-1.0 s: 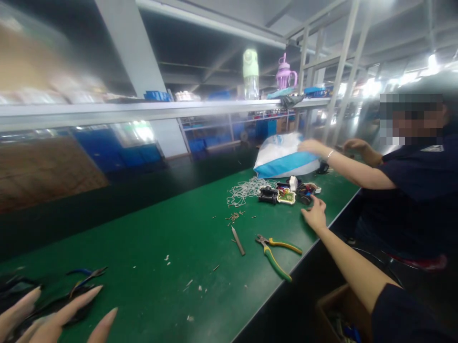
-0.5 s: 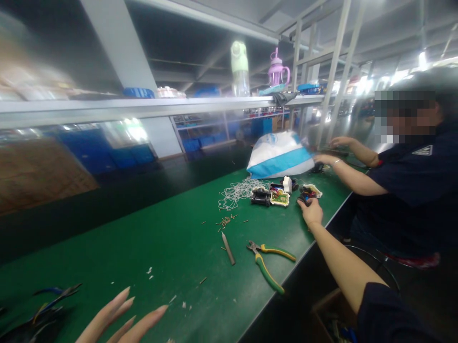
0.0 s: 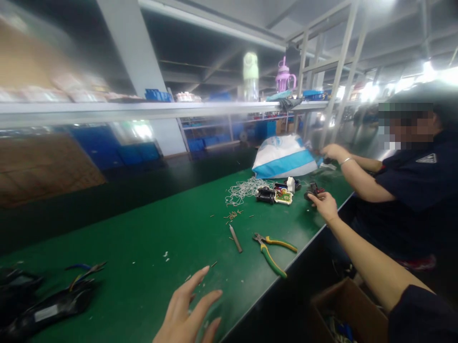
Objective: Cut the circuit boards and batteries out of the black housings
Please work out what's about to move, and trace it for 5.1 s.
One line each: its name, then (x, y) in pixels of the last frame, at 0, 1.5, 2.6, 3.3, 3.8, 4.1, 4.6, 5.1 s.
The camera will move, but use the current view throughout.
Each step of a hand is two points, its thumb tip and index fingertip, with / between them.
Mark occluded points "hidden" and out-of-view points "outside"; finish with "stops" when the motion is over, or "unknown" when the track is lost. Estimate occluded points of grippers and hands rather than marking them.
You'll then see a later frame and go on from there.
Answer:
black housing with blue battery: (313, 192) outside (187, 279) (191, 276) (192, 277) (193, 277) (196, 278) (185, 278)
white cover with green circuit board: hidden (137, 304) (154, 327) (161, 319) (162, 317) (164, 314) (169, 312) (142, 309)
slim metal tweezers: (235, 238) (235, 238) (183, 310) (178, 332) (173, 336) (169, 337) outside outside
right hand: (308, 195)/(316, 197) (229, 250)/(229, 242) (184, 314)/(184, 299) (189, 319)/(188, 338) (188, 319)/(188, 341) (187, 318)/(187, 340) (188, 318)/(186, 340) (190, 322)/(189, 342)

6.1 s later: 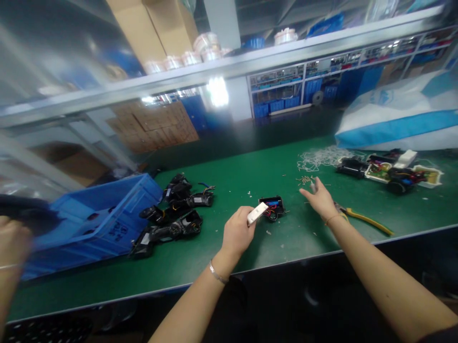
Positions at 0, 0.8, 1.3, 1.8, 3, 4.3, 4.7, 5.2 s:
black housing with blue battery: (272, 207) (273, 209) (292, 210) (293, 215) stops
white cover with green circuit board: (257, 213) (247, 221) (258, 237) hidden (255, 228) (261, 221) (259, 220) (257, 221)
slim metal tweezers: (313, 188) (328, 199) stops
green and yellow cutting pliers: (358, 217) (358, 217) (358, 217) (358, 217) (327, 251) (324, 254) (324, 256) (319, 265)
left hand: (254, 218)/(256, 212) (240, 219)/(245, 210) (252, 233)/(259, 231) (283, 236)/(290, 228) (271, 241)/(289, 221) (280, 233)/(288, 220) (279, 232)/(282, 222) (276, 222)/(276, 219)
right hand: (301, 189)/(312, 179) (279, 209)/(279, 198) (297, 212)/(296, 200) (331, 219)/(344, 203) (326, 242)/(311, 243) (325, 246)/(309, 245) (325, 247)/(310, 247) (320, 257)/(307, 253)

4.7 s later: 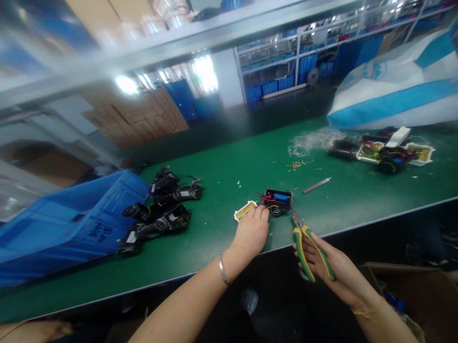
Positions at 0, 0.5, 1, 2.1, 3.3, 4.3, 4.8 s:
green and yellow cutting pliers: (308, 245) (302, 255) (304, 255) (280, 259) (283, 252) (284, 243) (285, 239)
left hand: (267, 222)/(269, 212) (263, 213)/(264, 209) (270, 212)/(269, 211) (262, 221)/(263, 221) (263, 226)/(265, 226) unknown
right hand: (311, 235)/(297, 235) (306, 246)/(294, 242) (307, 247)/(294, 242) (280, 248)/(271, 244) (281, 247)/(273, 243) unknown

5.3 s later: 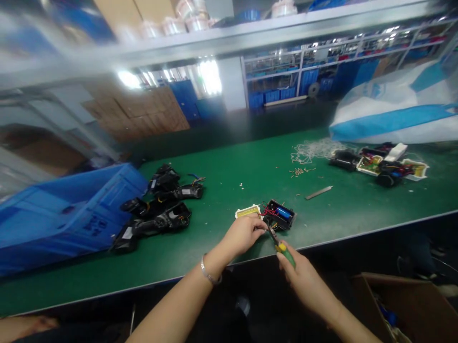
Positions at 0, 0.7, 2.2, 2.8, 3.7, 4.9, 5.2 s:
green and yellow cutting pliers: (282, 250) (324, 236) (347, 209) stops
left hand: (265, 231)/(270, 232) (251, 235)/(247, 204) (254, 234)/(244, 214) stops
right hand: (281, 254)/(278, 242) (317, 245)/(318, 221) (261, 235)/(258, 232) (262, 235)/(260, 232) (262, 235)/(260, 232) (262, 239)/(259, 236) (272, 239)/(269, 229)

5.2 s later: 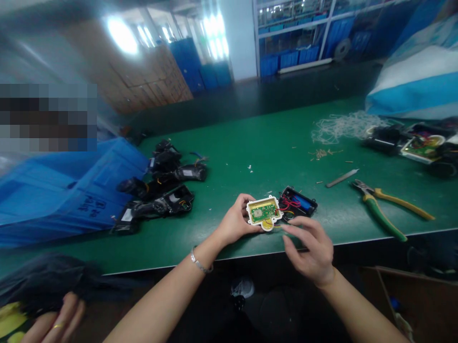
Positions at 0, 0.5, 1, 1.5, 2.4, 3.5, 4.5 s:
black housing with blue battery: (298, 204) (301, 204) (332, 196) (387, 176) (311, 171) (273, 192) (271, 190)
white cover with green circuit board: (263, 212) (263, 212) (261, 219) (254, 224) (263, 243) (279, 241) (272, 234)
left hand: (267, 230)/(256, 203) (275, 233)/(268, 199) (270, 240)/(268, 205) (258, 248)/(262, 208) (294, 183)/(294, 145) (273, 180)/(280, 164) (271, 167)/(271, 164)
right hand: (288, 237)/(285, 226) (296, 216)/(305, 192) (332, 209)/(338, 193) (371, 191)/(408, 169) (304, 203)/(324, 166) (300, 192)/(284, 194) (284, 187)/(274, 196)

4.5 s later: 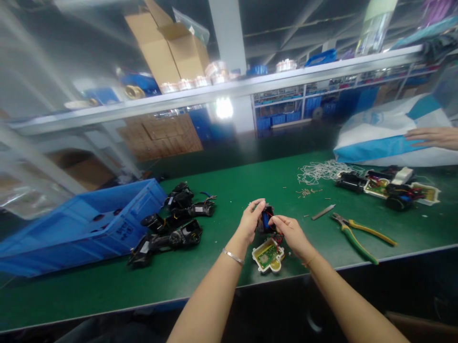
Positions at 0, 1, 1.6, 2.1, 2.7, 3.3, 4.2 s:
black housing with blue battery: (266, 220) (253, 201) (260, 220) (257, 210) (258, 222) (261, 227) (257, 224)
white cover with green circuit board: (268, 256) (296, 258) (319, 256) (320, 245) (295, 224) (316, 237) (301, 241)
left hand: (264, 203)/(265, 200) (262, 201)/(247, 181) (265, 206)/(257, 194) (264, 204)/(254, 187) (263, 206)/(258, 198) (268, 209)/(264, 203) (266, 210)/(260, 202)
right hand: (274, 217)/(268, 225) (288, 200)/(281, 214) (277, 218)/(281, 229) (290, 207)/(282, 196) (276, 237)/(286, 244) (285, 231)/(282, 231) (262, 238)/(262, 249)

